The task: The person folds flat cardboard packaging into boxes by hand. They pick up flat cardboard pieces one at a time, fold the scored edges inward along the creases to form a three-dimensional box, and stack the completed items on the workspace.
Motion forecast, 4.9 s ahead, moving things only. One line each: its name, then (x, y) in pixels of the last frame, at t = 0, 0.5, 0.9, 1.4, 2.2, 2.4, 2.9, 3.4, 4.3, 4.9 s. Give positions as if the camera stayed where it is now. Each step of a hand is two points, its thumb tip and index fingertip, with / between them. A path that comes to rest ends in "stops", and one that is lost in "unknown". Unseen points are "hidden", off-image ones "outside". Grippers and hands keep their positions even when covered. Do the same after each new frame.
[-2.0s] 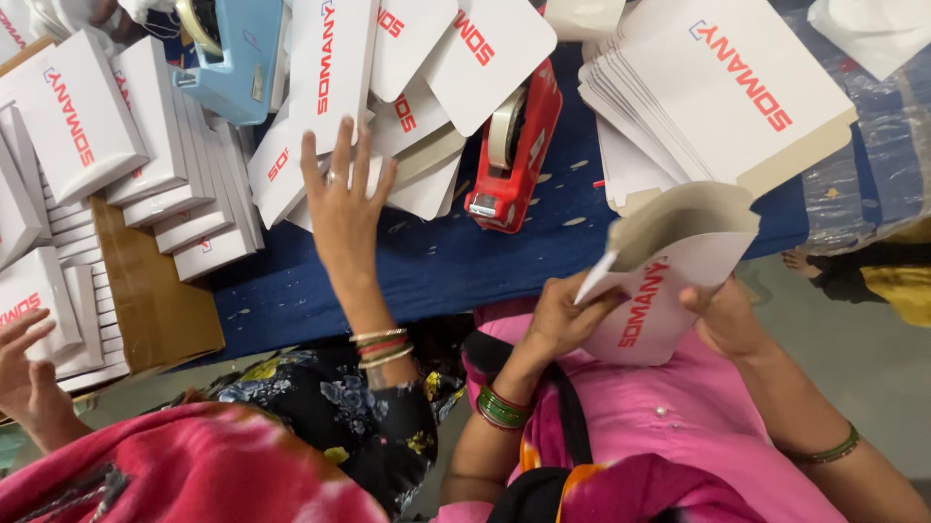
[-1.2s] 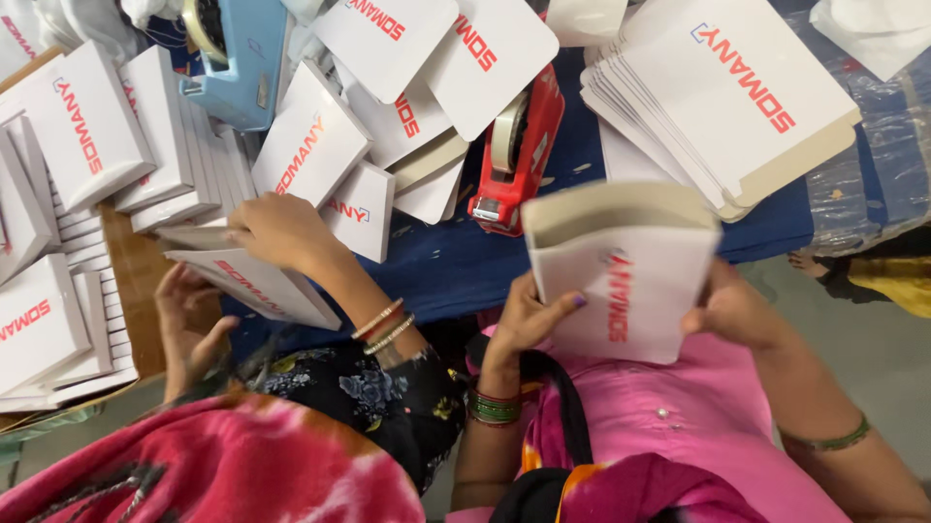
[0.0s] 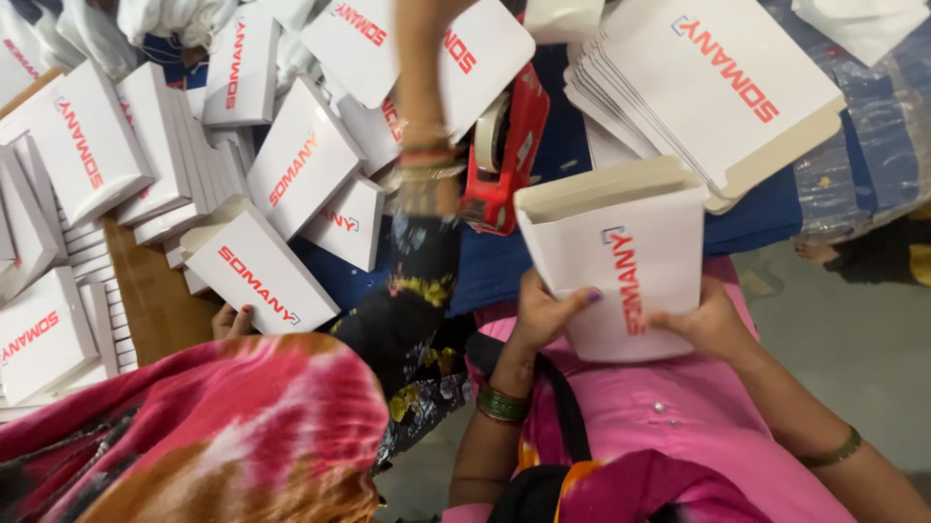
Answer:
white SOMANY cardboard box: (615, 263) (646, 296) (620, 278) (618, 237) (632, 263) (646, 263) (636, 250) (647, 285) (667, 314) (668, 309)
left hand: (591, 287)/(585, 264) (603, 304)/(608, 289) (595, 289)/(594, 271) (586, 293)/(578, 261) (571, 262)/(572, 238) (584, 291)/(579, 248) (578, 295)/(571, 256) (581, 293)/(550, 242) (594, 298)/(596, 270) (609, 304)/(604, 275)
right hand: (645, 318)/(649, 286) (713, 306)/(677, 236) (666, 298)/(659, 236) (658, 285)/(676, 260) (668, 280)/(680, 240) (682, 264)/(703, 222) (674, 296)/(684, 262) (717, 278)/(738, 227) (760, 276)/(766, 275) (740, 299)/(745, 276)

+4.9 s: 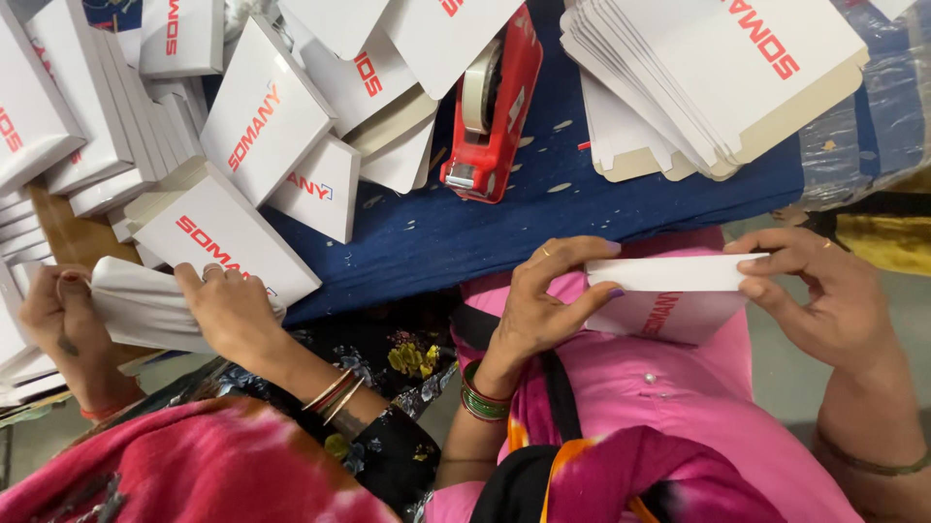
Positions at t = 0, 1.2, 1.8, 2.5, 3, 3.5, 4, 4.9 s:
white SOMANY cardboard box: (672, 295) (695, 306) (699, 310) (700, 314) (689, 291) (561, 344) (552, 327) (539, 324)
red tape dispenser: (492, 110) (492, 110) (492, 110) (492, 110) (492, 110) (518, 108) (520, 115) (520, 115)
left hand: (614, 287)/(611, 257) (646, 275)/(655, 268) (654, 289)/(657, 276) (647, 326)/(674, 297) (623, 313)/(601, 304) (535, 395)/(514, 414) (525, 365)/(503, 376) (516, 365)/(491, 379)
right hand: (743, 287)/(749, 264) (777, 291)/(755, 276) (764, 296)/(751, 284) (759, 327)/(754, 306) (719, 277)/(728, 259) (504, 193)/(524, 155) (612, 94)/(614, 110) (456, 165)/(441, 172)

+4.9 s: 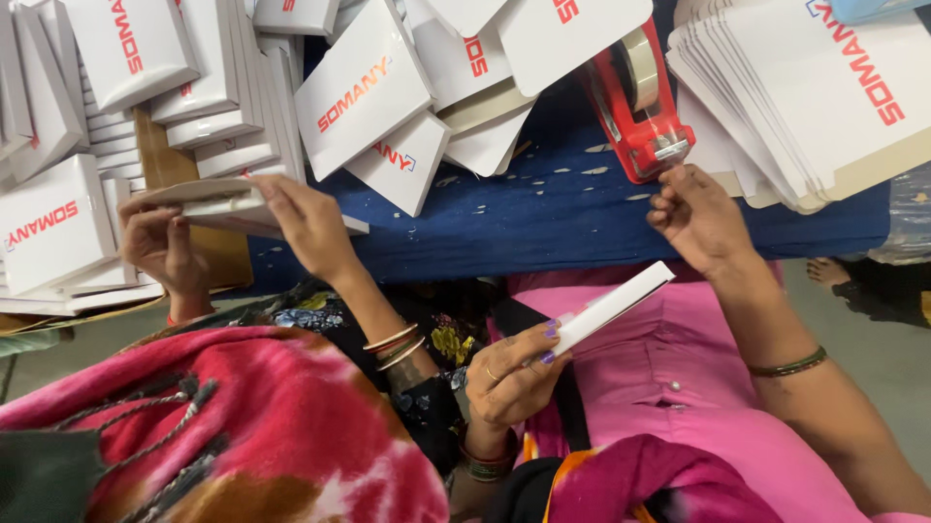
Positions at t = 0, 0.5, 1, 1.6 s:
white SOMANY cardboard box: (599, 312) (653, 272) (656, 271) (651, 279)
left hand: (570, 350)/(546, 359) (616, 322)/(607, 327) (634, 334)/(630, 334) (625, 326)/(629, 284)
right hand: (538, 150)/(520, 155) (258, 203)/(230, 193) (250, 224)/(241, 204) (246, 226)/(233, 210)

